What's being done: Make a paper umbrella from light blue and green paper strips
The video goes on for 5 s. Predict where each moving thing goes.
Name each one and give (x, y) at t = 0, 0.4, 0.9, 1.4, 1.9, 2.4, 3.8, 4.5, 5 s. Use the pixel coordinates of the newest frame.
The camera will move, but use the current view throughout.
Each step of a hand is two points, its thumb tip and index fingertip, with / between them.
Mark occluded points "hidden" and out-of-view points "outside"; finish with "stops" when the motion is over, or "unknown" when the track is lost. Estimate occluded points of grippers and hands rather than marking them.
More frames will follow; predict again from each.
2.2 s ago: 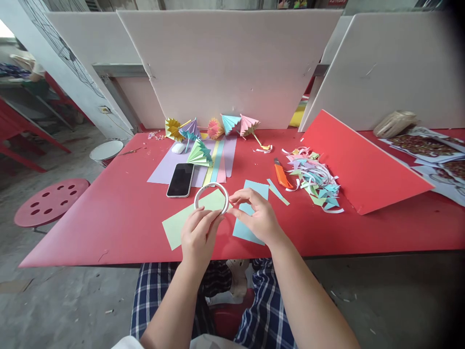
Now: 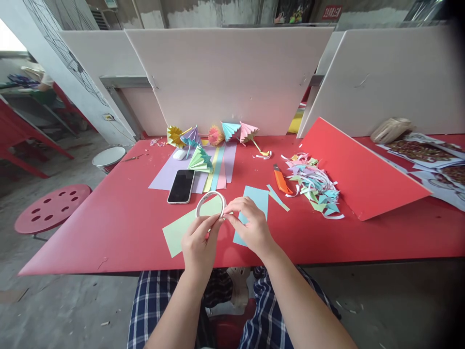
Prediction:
white tape roll: (211, 207) (211, 207) (211, 207) (221, 209) (265, 197) (272, 196) (245, 202) (241, 210) (241, 210)
wide light blue paper strip: (254, 208) (254, 208) (254, 208) (254, 208) (253, 221) (262, 230) stops
left hand: (219, 220)/(222, 217) (220, 221)/(223, 217) (221, 220)/(223, 216) (228, 222)/(229, 213) (254, 263)/(259, 249) (213, 249)/(214, 227) (254, 203)/(260, 200) (248, 214)/(260, 208) (247, 217)/(259, 208)
right hand: (228, 215)/(224, 215) (228, 214)/(224, 209) (229, 211)/(228, 212) (235, 208)/(234, 209) (274, 194)/(276, 195) (289, 189)/(292, 190) (279, 189)/(277, 193) (279, 200)/(277, 204) (277, 201)/(275, 205)

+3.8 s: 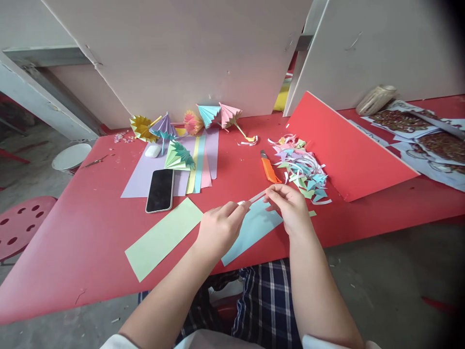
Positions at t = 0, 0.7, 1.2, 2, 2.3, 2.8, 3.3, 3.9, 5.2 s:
left hand: (241, 211)/(248, 205) (236, 217)/(248, 208) (236, 219)/(248, 207) (234, 219)/(244, 213) (233, 219)/(245, 214) (233, 219)/(244, 213) (233, 219)/(244, 214) (234, 218)/(244, 213) (231, 219)/(246, 207)

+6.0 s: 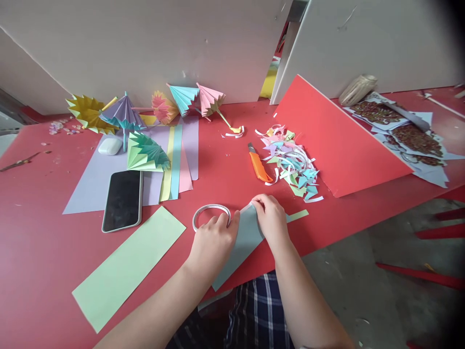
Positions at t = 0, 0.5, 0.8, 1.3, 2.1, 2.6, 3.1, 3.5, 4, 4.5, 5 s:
white tape roll: (211, 220) (213, 220) (213, 218) (212, 219) (205, 224) (204, 225) (204, 224) (204, 224) (199, 226) (195, 231) (194, 232)
left hand: (218, 228)/(235, 212) (221, 227)/(236, 213) (220, 228)/(234, 213) (219, 230)/(233, 215) (207, 237)/(226, 223) (208, 238)/(226, 225) (211, 237)/(225, 225) (211, 237)/(225, 225) (199, 242)/(221, 228) (193, 247)/(218, 232) (194, 248)/(219, 232)
right hand: (256, 201)/(253, 204) (252, 209)/(246, 209) (251, 203)/(246, 203) (249, 199)/(249, 202) (249, 199)/(251, 202) (249, 199)/(250, 202) (249, 199)/(250, 202) (240, 205)/(247, 199) (240, 204)/(248, 202) (240, 205)/(247, 207) (227, 220)/(231, 225)

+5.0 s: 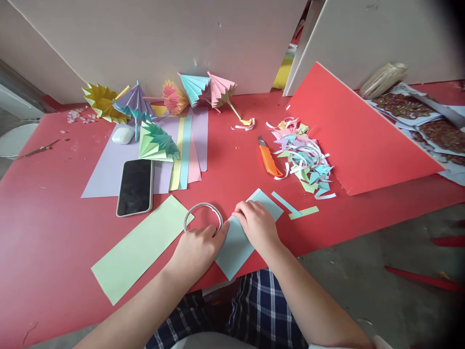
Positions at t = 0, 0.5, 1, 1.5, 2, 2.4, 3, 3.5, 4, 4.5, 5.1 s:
white tape roll: (203, 221) (196, 227) (191, 232) (189, 234) (187, 235) (187, 235) (179, 241) (176, 246) stops
left hand: (202, 236)/(226, 223) (195, 242)/(219, 229) (193, 247)/(215, 233) (188, 250)/(213, 234) (191, 251)/(211, 236) (194, 249)/(212, 234) (178, 258)/(206, 241) (176, 263)/(203, 245) (175, 263)/(201, 246) (177, 262)/(201, 247) (181, 261)/(200, 249)
right hand: (235, 211)/(238, 217) (236, 211)/(240, 218) (236, 212)/(240, 218) (235, 213)/(240, 219) (235, 212)/(239, 218) (226, 222)/(227, 228) (223, 225)/(227, 232) stops

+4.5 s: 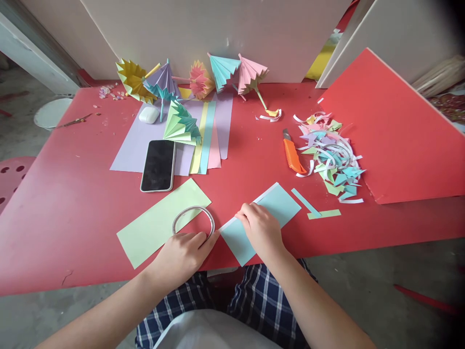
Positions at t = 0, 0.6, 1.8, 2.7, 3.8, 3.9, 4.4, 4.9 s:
white tape roll: (193, 225) (193, 225) (200, 225) hidden (205, 210) (203, 206) (218, 213) (256, 207)
wide light blue paper strip: (258, 223) (258, 223) (267, 238) (261, 239) (258, 253) (259, 252) (282, 232) (363, 223)
left hand: (194, 241)/(217, 230) (198, 240)/(216, 232) (212, 227)/(217, 223) (213, 221)/(215, 223) (212, 224)/(222, 225) (205, 222)/(218, 220) (210, 201)/(204, 169) (254, 196)/(248, 169)
right hand: (240, 213)/(244, 222) (240, 213)/(244, 221) (221, 223)/(220, 225) (225, 217)/(224, 225) (237, 208)/(234, 212) (244, 203)/(239, 207) (286, 180)/(275, 186) (424, 173)/(395, 178)

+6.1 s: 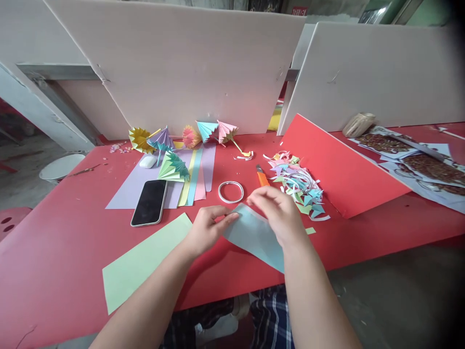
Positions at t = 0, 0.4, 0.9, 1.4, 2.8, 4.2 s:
wide light blue paper strip: (258, 237) (246, 215) (248, 222) (244, 222) (241, 206) (244, 200)
left hand: (238, 214)/(234, 227) (225, 201)/(224, 204) (231, 204)/(227, 211) (226, 202)/(223, 207) (206, 187)/(208, 193) (215, 193)/(215, 194)
right hand: (254, 196)/(250, 201) (258, 204)/(257, 212) (244, 206)/(239, 206) (243, 207)/(244, 213) (279, 190)/(274, 194) (293, 181)/(288, 181)

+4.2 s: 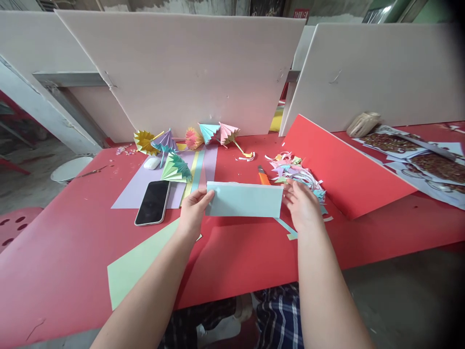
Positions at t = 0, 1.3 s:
wide light blue paper strip: (244, 200) (234, 224)
left hand: (215, 192)/(215, 193) (226, 211)/(231, 214)
right hand: (293, 181)/(288, 181) (235, 204)/(228, 205)

